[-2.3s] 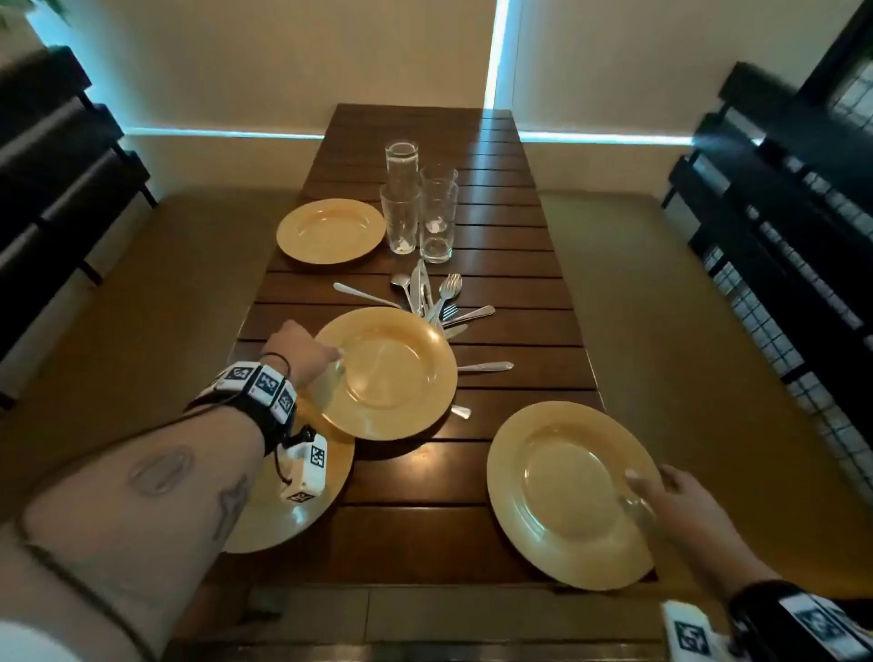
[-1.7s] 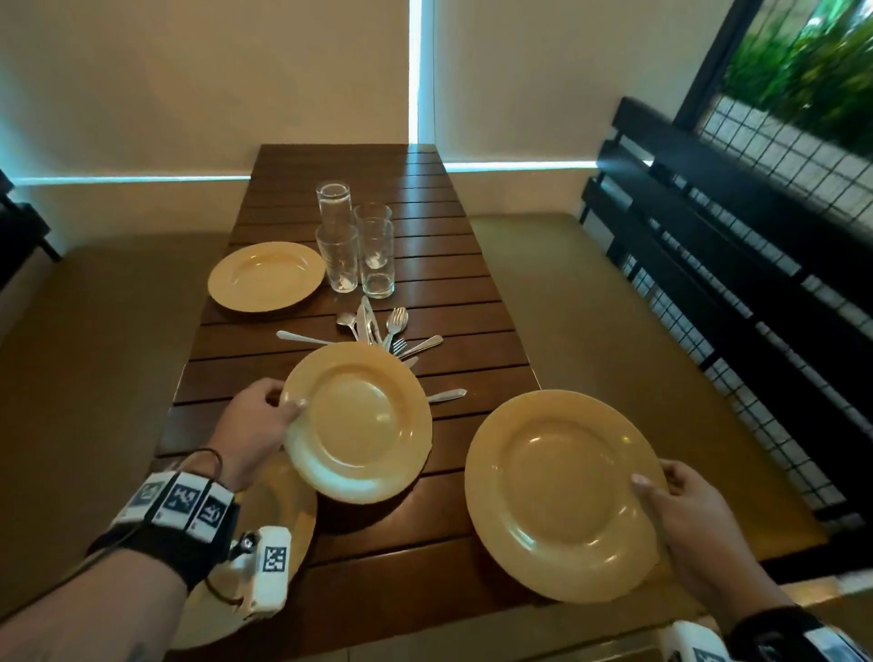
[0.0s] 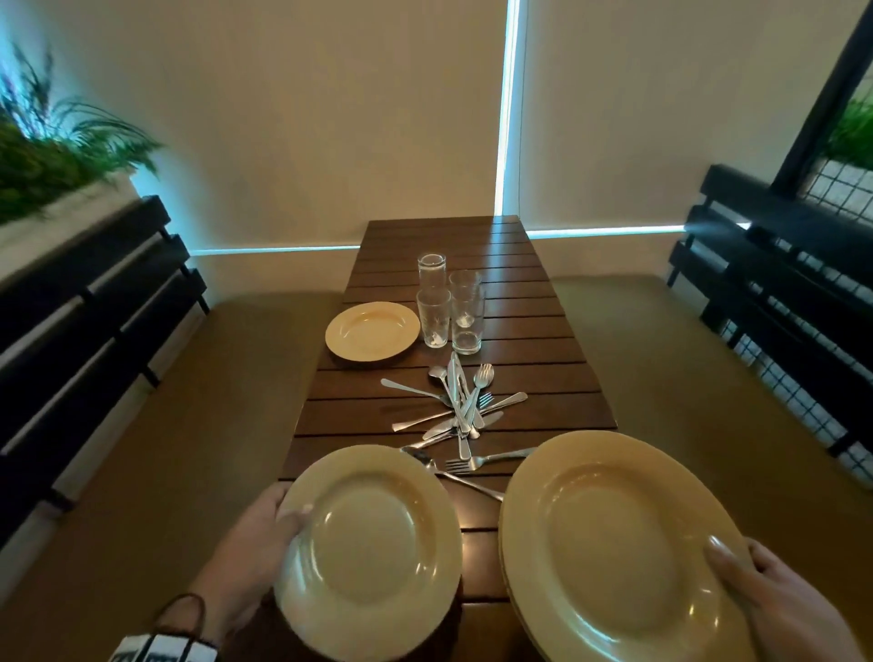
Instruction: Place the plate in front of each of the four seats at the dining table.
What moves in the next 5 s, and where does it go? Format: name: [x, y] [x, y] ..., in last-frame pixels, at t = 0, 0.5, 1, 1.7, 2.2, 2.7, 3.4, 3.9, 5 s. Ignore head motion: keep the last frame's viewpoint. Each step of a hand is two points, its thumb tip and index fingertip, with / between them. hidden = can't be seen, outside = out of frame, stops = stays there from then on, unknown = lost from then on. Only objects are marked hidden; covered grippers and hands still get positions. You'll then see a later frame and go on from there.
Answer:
yellow plate: [628, 553] hidden hidden hidden hidden hidden hidden hidden [361, 370]

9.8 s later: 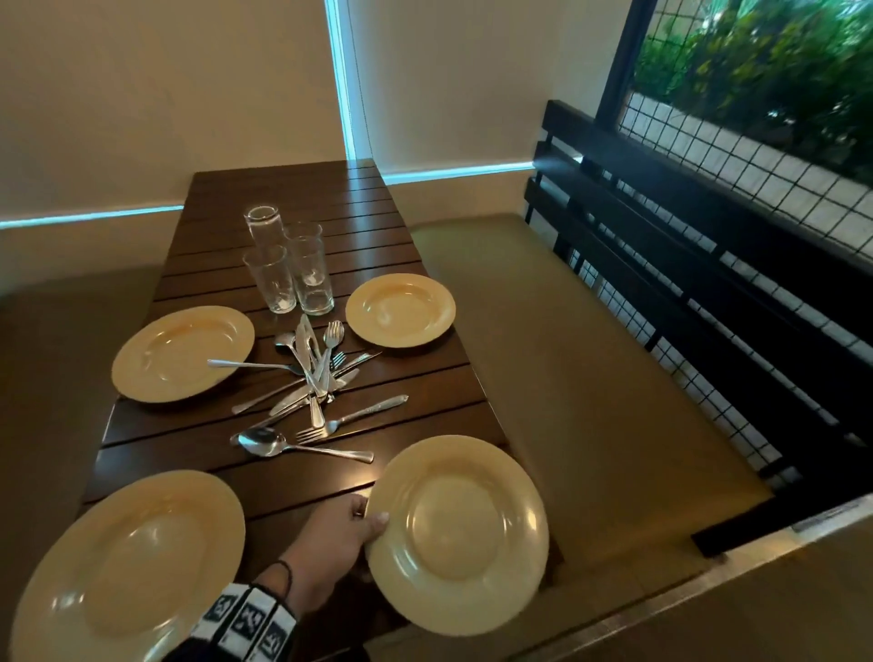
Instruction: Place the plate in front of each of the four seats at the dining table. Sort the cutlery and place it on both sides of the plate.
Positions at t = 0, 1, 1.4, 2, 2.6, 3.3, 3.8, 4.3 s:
bunch of steel cutlery: [314, 374] [314, 374] [314, 374] [314, 374] [314, 374] [331, 370] [391, 381] [422, 377]

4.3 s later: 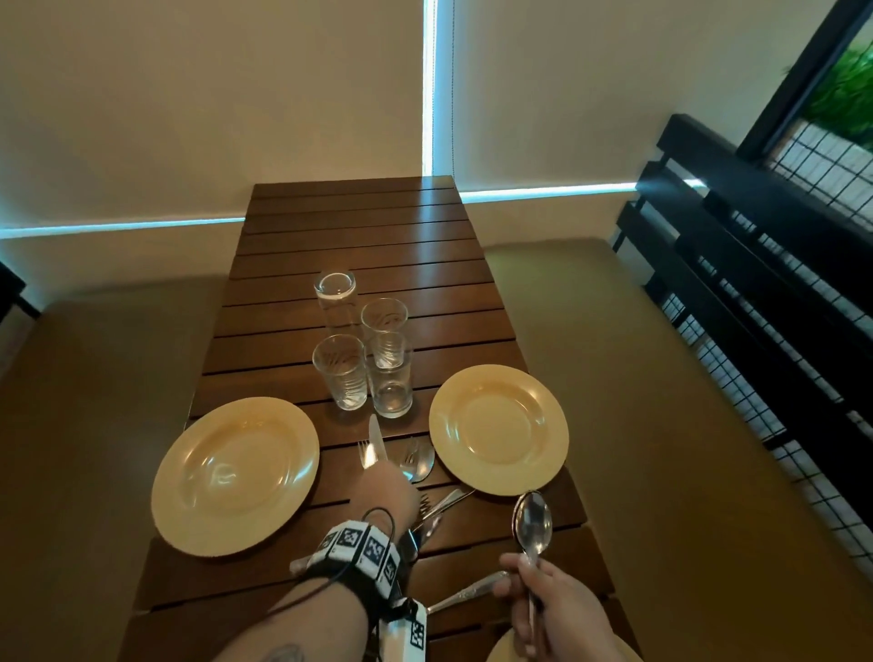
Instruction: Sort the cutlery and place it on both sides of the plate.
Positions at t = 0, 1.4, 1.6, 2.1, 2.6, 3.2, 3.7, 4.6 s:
bunch of steel cutlery: [532, 553] [509, 554] [505, 554] [507, 547] [466, 543] [509, 559] [520, 580] [512, 584]
steel table knife: [377, 440] [377, 440] [371, 468] [362, 464] [451, 528] [507, 539] [526, 556] hidden
steel table knife: hidden [391, 490] [391, 490] [391, 490] [391, 490] [389, 486] [365, 502] [373, 516]
left hand: [398, 482]/[397, 486] [386, 518]/[382, 543] [384, 494]/[379, 516] [371, 494]/[367, 515] [462, 569]/[452, 574] [411, 473]/[396, 485] [376, 502]/[364, 518] [345, 535]/[348, 537]
right hand: [517, 563]/[498, 573] [491, 565]/[476, 572] [488, 566]/[477, 570] [500, 554]/[482, 566] [458, 552]/[443, 543] [475, 572]/[478, 583] [492, 598]/[490, 597] [470, 609]/[469, 615]

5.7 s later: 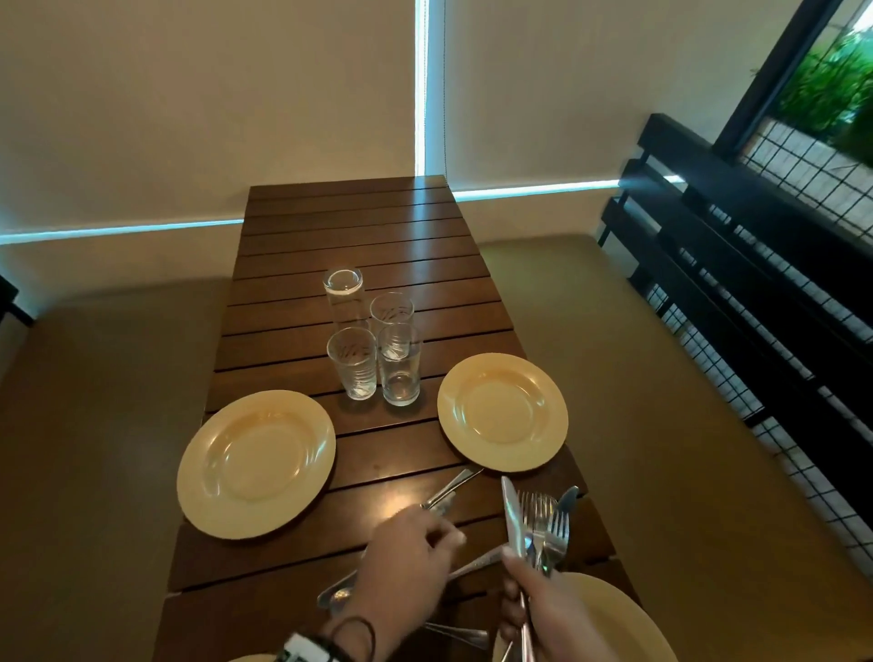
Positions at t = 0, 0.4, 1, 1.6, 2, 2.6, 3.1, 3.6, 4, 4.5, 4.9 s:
bunch of steel cutlery: [532, 560] [560, 572] [558, 573] [543, 578] [533, 581] [533, 583] [519, 580] [545, 607] [566, 593] [580, 583] [608, 568]
steel spoon: [434, 628] [434, 628] [434, 628] [434, 628] [434, 628] [434, 628] [434, 628] [434, 628] [410, 621] [426, 620] [491, 571]
steel table knife: [447, 490] [458, 480] [396, 492] [407, 572] [380, 512] [415, 534] [486, 542] hidden hidden hidden hidden
steel table knife: [382, 557] [382, 557] [382, 557] [382, 557] [382, 557] [401, 530] [483, 555] hidden hidden hidden hidden
left hand: [465, 530]/[463, 539] [450, 490]/[448, 482] [405, 512]/[406, 503] [383, 586]/[415, 567] [351, 549]/[362, 537] [383, 535]/[380, 530] [484, 595]/[479, 612] [477, 603]/[457, 645] [427, 611]/[422, 661] [416, 614]/[428, 636] [477, 566]/[494, 577]
right hand: [495, 558]/[509, 586] [511, 597]/[546, 610] [512, 600]/[541, 610] [499, 602]/[518, 604] [488, 605]/[507, 602] [494, 611]/[470, 580] [487, 603]/[463, 554] [512, 583]/[508, 604] [530, 575]/[531, 596] [549, 567]/[545, 572] [574, 557]/[575, 579]

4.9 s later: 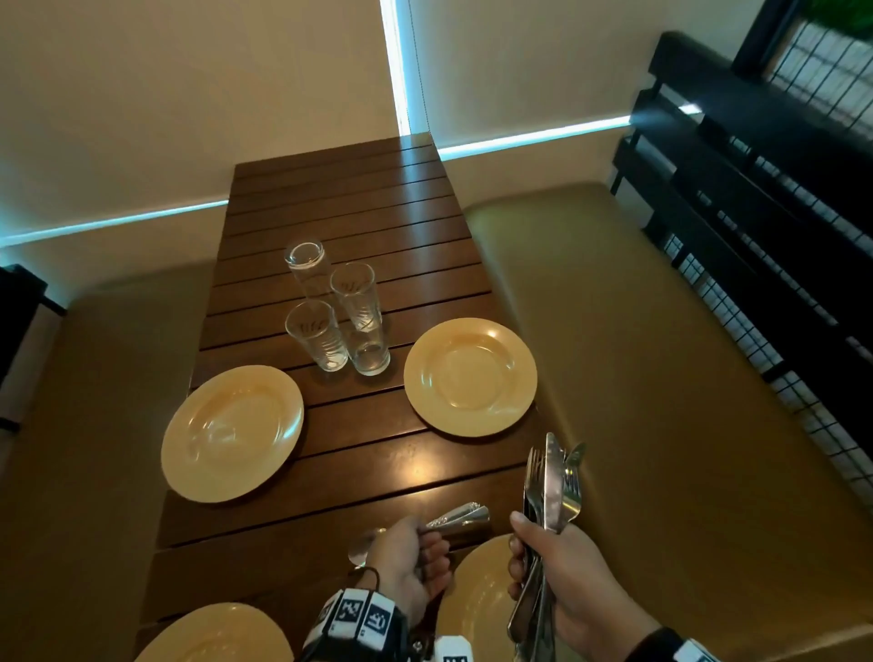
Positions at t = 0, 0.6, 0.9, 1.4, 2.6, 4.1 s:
bunch of steel cutlery: [544, 532] [544, 518] [513, 512] [432, 506] hidden hidden
steel spoon: [413, 535] [401, 516] [368, 456] [356, 501] hidden [260, 312]
steel fork: [434, 525] [400, 515] [387, 459] [413, 487] hidden hidden
left hand: [429, 528]/[445, 539] [403, 516]/[414, 518] [391, 451]/[396, 477] [415, 498]/[410, 520] unknown
right hand: [511, 521]/[511, 543] [510, 509]/[508, 534] [485, 494]/[478, 493] [413, 487]/[391, 502] unknown

